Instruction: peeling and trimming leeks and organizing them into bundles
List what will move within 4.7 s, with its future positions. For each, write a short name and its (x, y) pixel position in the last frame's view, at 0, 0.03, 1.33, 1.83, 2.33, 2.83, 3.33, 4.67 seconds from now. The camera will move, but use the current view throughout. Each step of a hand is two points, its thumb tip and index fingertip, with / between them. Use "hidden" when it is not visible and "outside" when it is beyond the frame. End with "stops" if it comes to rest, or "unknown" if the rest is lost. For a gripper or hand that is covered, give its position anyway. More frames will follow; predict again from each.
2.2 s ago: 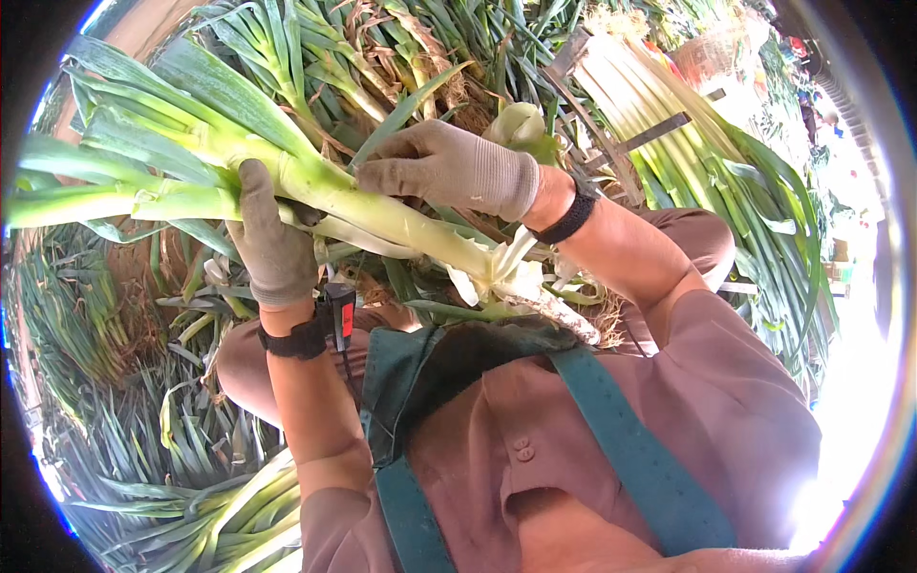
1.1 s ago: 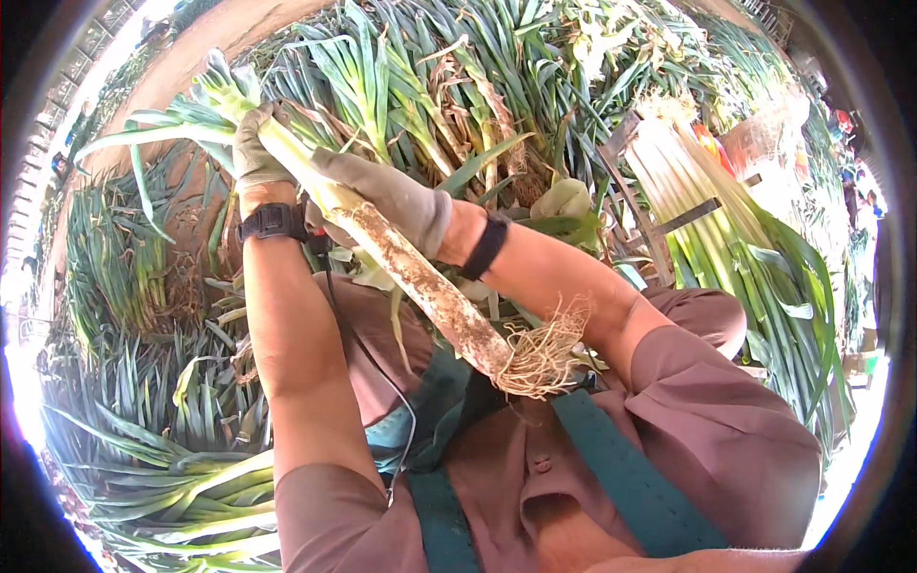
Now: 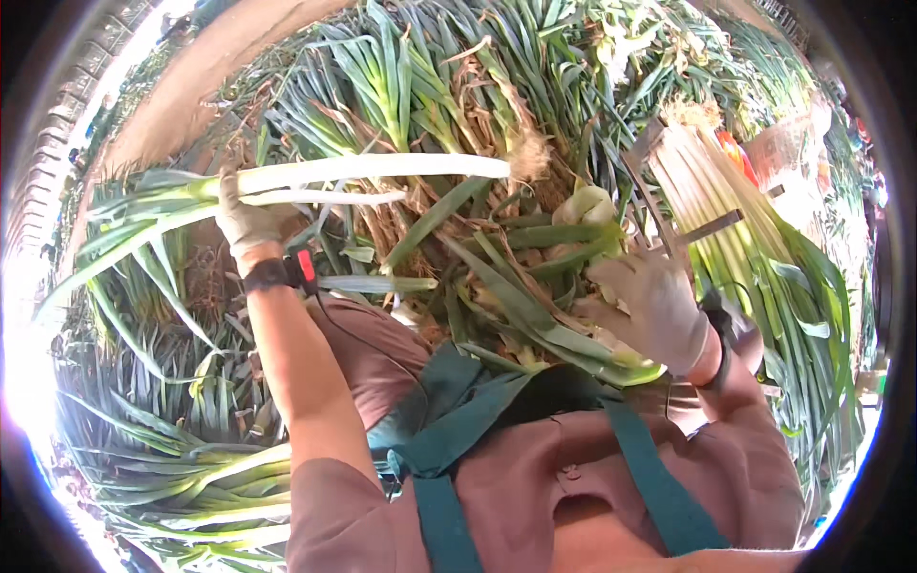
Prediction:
thick leek: (322, 170) (331, 167) (439, 200) (422, 216) (435, 239) (415, 243) (371, 209) outside
thin leek: (265, 198) (273, 193) (395, 202) (353, 191) (397, 231) (229, 169) (295, 221) hidden
left hand: (229, 172)/(242, 169) (239, 164)/(254, 160) (342, 130)/(355, 124) (314, 122)/(331, 114) (364, 134)/(371, 130) (286, 150)/(294, 148) (238, 172)/(248, 167) outside
right hand: (588, 312)/(601, 267) (574, 300)/(588, 247) (589, 185)/(587, 180) (512, 266)/(503, 248) (499, 290)/(494, 313) (596, 329)/(583, 338) (642, 342)/(647, 321) (524, 98)/(531, 68)

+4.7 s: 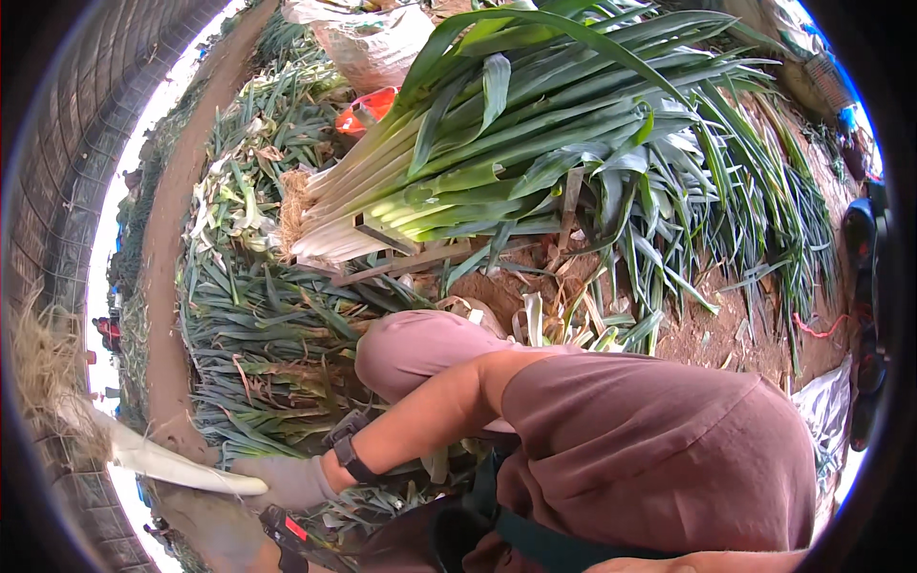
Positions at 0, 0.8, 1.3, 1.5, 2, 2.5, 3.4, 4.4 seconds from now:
thick leek: (186, 474) (146, 562) (31, 235) (265, 59) (367, 108) (394, 138) (421, 141) (349, 110)
thin leek: hidden hidden (90, 189) (315, 62) (384, 127) (408, 148) (432, 151) (351, 98)
right hand: (245, 512)/(230, 486) (216, 536)/(182, 507) unknown

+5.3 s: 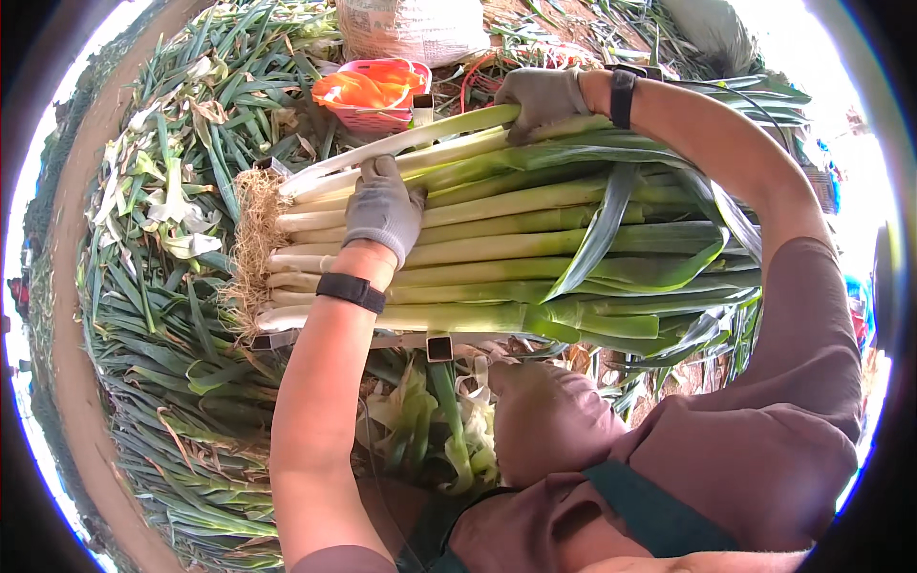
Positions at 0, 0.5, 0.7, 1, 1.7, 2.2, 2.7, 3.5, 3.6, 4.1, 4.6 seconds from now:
thick leek: (458, 146) (444, 157) (447, 156) (441, 157) (453, 158) stops
thin leek: (451, 126) (439, 140) (436, 143) (436, 142) (490, 150) (463, 173) (521, 213) (495, 204) (470, 217) (442, 254) (440, 260)
left hand: (409, 171)/(399, 159) (388, 182)/(378, 171) (402, 187)/(391, 173) (396, 173)/(387, 158) (366, 237)/(360, 203) (373, 253)/(362, 218) (408, 270)/(402, 267) (415, 276)/(409, 269) (416, 279)/(410, 271) (412, 275)/(407, 259) (347, 270)/(339, 260)
right hand: (516, 142)/(503, 127) (476, 156)/(463, 139) (473, 149)/(459, 137) (476, 153)/(460, 133) (602, 149)/(599, 120) (564, 176)/(557, 149) (633, 231)/(630, 205) (627, 207)/(615, 178) (598, 208)/(585, 182) (498, 253)/(490, 239) (502, 255)/(475, 252)

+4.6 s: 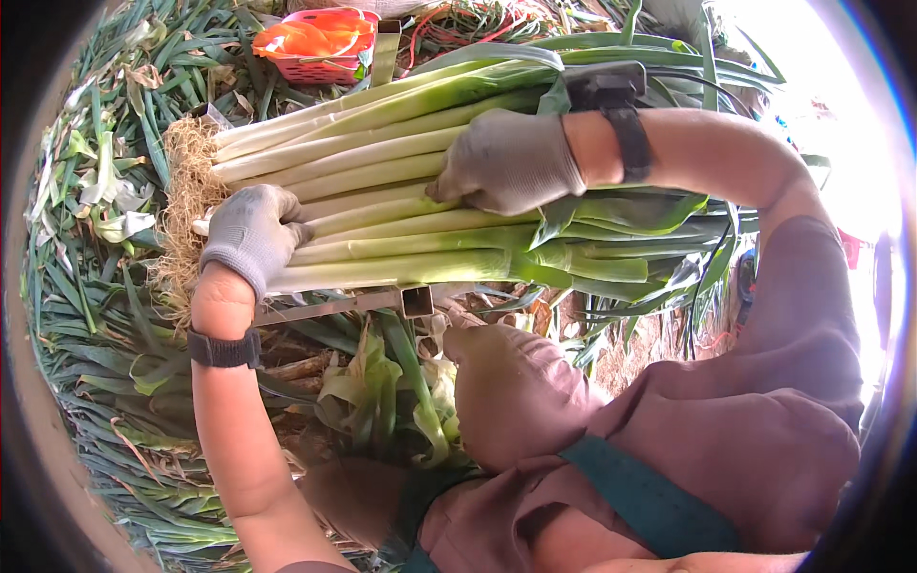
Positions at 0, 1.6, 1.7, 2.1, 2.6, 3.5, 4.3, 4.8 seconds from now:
thin leek: (401, 206) (426, 206) (424, 207) (439, 201) (443, 202) hidden hidden hidden
leek with leafy top: hidden hidden hidden hidden hidden (305, 570) (319, 564) outside
left hand: (293, 225)/(284, 215) (282, 199)/(288, 196) (282, 198)/(287, 197) (277, 201)/(282, 192) (279, 193)/(275, 174) outside outside outside/(324, 571)
right hand: (474, 198)/(443, 196) (613, 214)/(631, 173) (612, 212)/(630, 174) (678, 179)/(692, 166) (694, 176)/(691, 151) (378, 506)/(346, 493) (323, 523)/(311, 508) (435, 550)/(416, 539)

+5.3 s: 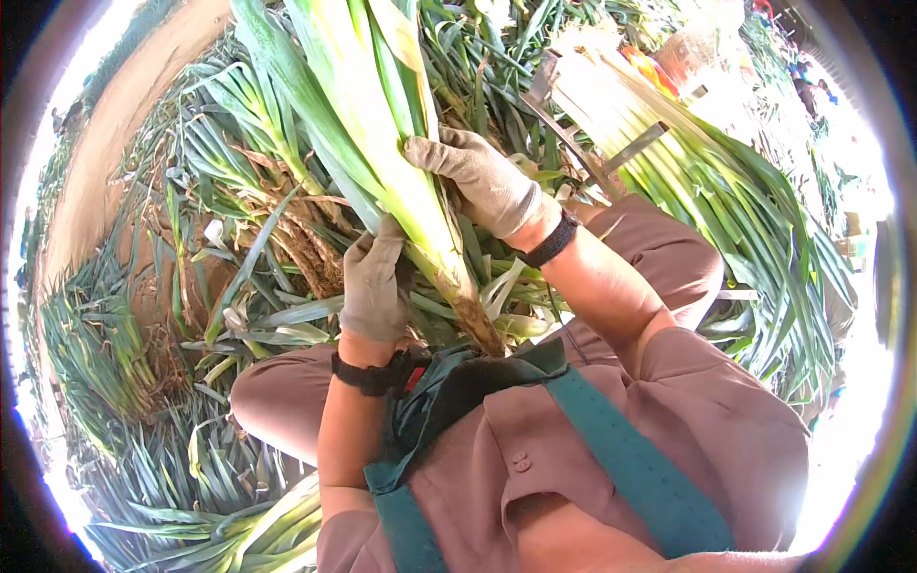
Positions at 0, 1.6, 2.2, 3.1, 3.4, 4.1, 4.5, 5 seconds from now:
leek with leafy top: (408, 193) (379, 220) (450, 191) (293, 320) (310, 340) (364, 362) (244, 274) (259, 361)
left hand: (426, 239)/(432, 217) (370, 218)/(379, 198) (423, 301)/(423, 288) (135, 265)/(163, 244) (164, 285)/(190, 270) (155, 316)/(173, 300) (147, 346)/(159, 328) (186, 422)/(192, 385)
right hand: (412, 148)/(393, 149) (362, 159)/(346, 146) (429, 90)/(381, 124) (330, 302)/(318, 343) (404, 311)/(384, 377) (603, 381)/(597, 360) (557, 300)/(555, 274) (348, 296)/(332, 271)

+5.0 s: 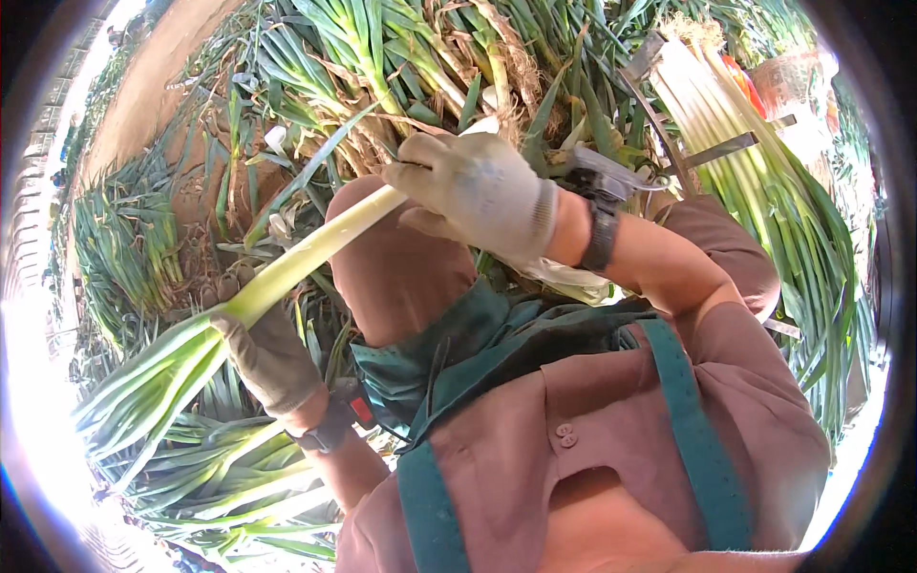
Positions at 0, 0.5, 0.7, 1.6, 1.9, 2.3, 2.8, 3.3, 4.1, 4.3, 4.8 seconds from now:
leek with leafy top: (308, 255) (308, 269) (309, 289) (435, 150) (553, 135) outside hidden (798, 183) (766, 184) (769, 179) (774, 185)
left hand: (205, 317)/(221, 280) (213, 336)/(219, 306) (254, 317)/(230, 303) (347, 191)/(373, 171) (382, 216)/(351, 189) (412, 49)/(379, 0) (589, 34)/(583, 19) (545, 49)/(539, 40) (533, 56)/(527, 49) (531, 54)/(525, 47) (517, 52)/(511, 46)
right hand: (416, 211)/(405, 181) (411, 196)/(411, 192) (461, 133)/(456, 140) (536, 133)/(484, 112) (638, 99)/(583, 101) (577, 45)/outside unknown

